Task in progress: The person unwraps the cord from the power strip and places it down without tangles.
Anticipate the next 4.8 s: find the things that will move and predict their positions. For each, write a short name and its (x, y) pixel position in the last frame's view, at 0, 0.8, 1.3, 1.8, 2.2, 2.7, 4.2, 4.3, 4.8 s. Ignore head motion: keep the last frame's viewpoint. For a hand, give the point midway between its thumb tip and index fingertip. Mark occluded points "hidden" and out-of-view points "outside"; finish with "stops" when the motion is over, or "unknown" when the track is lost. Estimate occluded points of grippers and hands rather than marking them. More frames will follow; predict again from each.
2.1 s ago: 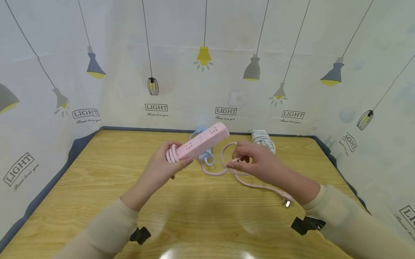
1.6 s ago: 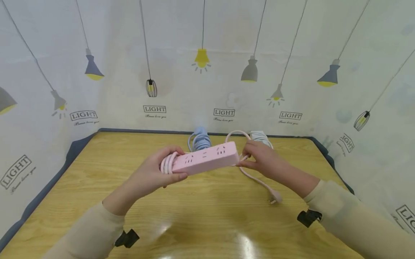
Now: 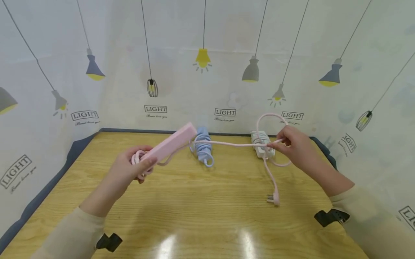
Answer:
pink power strip with cord: (169, 146) (178, 186) (167, 164) (157, 156) (149, 146) (154, 174) (128, 148) (127, 146) (135, 153)
left hand: (159, 153) (169, 175) (157, 168) (148, 156) (140, 149) (145, 168) (123, 153) (123, 153) (129, 158)
right hand: (270, 145) (286, 137) (292, 133) (294, 134) (296, 134) (303, 132) (314, 130) (315, 130) (312, 134)

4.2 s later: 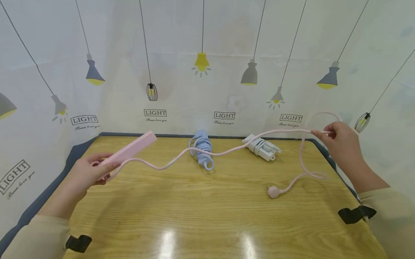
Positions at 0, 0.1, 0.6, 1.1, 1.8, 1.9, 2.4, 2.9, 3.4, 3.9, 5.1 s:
pink power strip with cord: (128, 152) (126, 150) (134, 156) (160, 153) (185, 145) (187, 144) (195, 141) (201, 137) (202, 135) (207, 133) (227, 161)
left hand: (123, 157) (123, 156) (129, 162) (152, 160) (176, 154) (178, 153) (186, 151) (191, 148) (193, 147) (198, 146) (213, 164)
right hand: (313, 132) (314, 132) (311, 136) (288, 153) (277, 168) (276, 168) (277, 181) (273, 195) (267, 204) (244, 196) (220, 164)

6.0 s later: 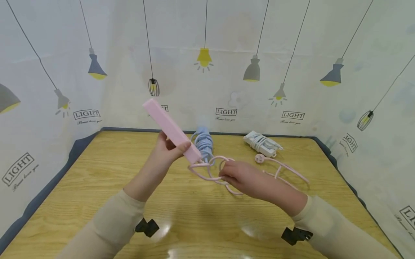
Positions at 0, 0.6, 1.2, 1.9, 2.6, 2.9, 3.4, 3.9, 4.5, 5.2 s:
pink power strip with cord: (172, 132) (158, 130) (188, 139) (224, 164) (228, 170) (231, 166) (239, 160) (263, 155) (272, 160) (269, 162)
left hand: (185, 135) (169, 135) (191, 142) (217, 163) (222, 168) (224, 166) (210, 148) (189, 160) (186, 164) (188, 165)
right hand: (221, 177) (235, 170) (244, 158) (245, 153) (237, 170) (240, 169) (250, 164) (270, 162) (278, 165) (274, 168)

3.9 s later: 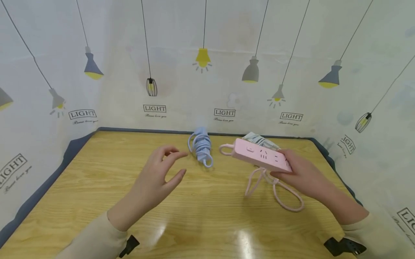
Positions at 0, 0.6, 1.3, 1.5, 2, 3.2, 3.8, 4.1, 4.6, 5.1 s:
pink power strip with cord: (262, 156) (270, 161) (268, 163) (266, 163) (260, 177) (261, 173) (241, 164) (227, 158) (202, 152) (184, 147)
left hand: (188, 161) (185, 165) (186, 166) (189, 168) (191, 173) (206, 180) (206, 174) (206, 172) (209, 156) (196, 145)
right hand: (269, 163) (277, 167) (272, 170) (270, 169) (264, 173) (267, 176) (250, 169) (236, 163) (213, 158) (197, 155)

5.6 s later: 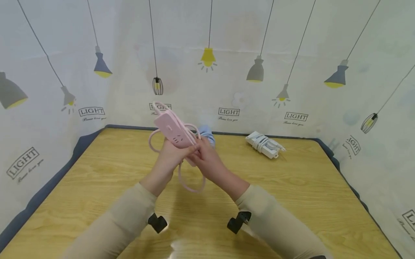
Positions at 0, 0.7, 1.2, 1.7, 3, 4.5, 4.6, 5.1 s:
pink power strip with cord: (178, 135) (162, 127) (159, 126) (149, 126) (140, 141) (135, 145) stops
left hand: (193, 137) (174, 128) (171, 127) (161, 129) (144, 138) (178, 130) (181, 133) (196, 143)
right hand: (187, 145) (173, 140) (187, 146) (201, 151) (202, 151) (209, 149) stops

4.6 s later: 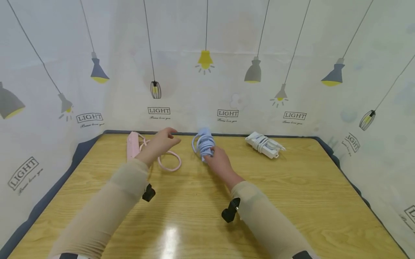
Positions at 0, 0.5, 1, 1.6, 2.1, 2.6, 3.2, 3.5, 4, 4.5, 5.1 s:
blue power strip with wrapped cord: (206, 145) (205, 145) (206, 147) (205, 141) (201, 135) (200, 141) (202, 151) (205, 153) (208, 155) (213, 140) (198, 143)
left hand: (181, 135) (196, 146) (197, 152) (200, 156) (203, 142) (197, 142) (189, 147) (192, 150) (189, 146) (180, 135) (205, 142)
right hand: (209, 151) (208, 151) (211, 150) (215, 144) (208, 144) (202, 154) (232, 138) (228, 139) (228, 141) (236, 133) (220, 140)

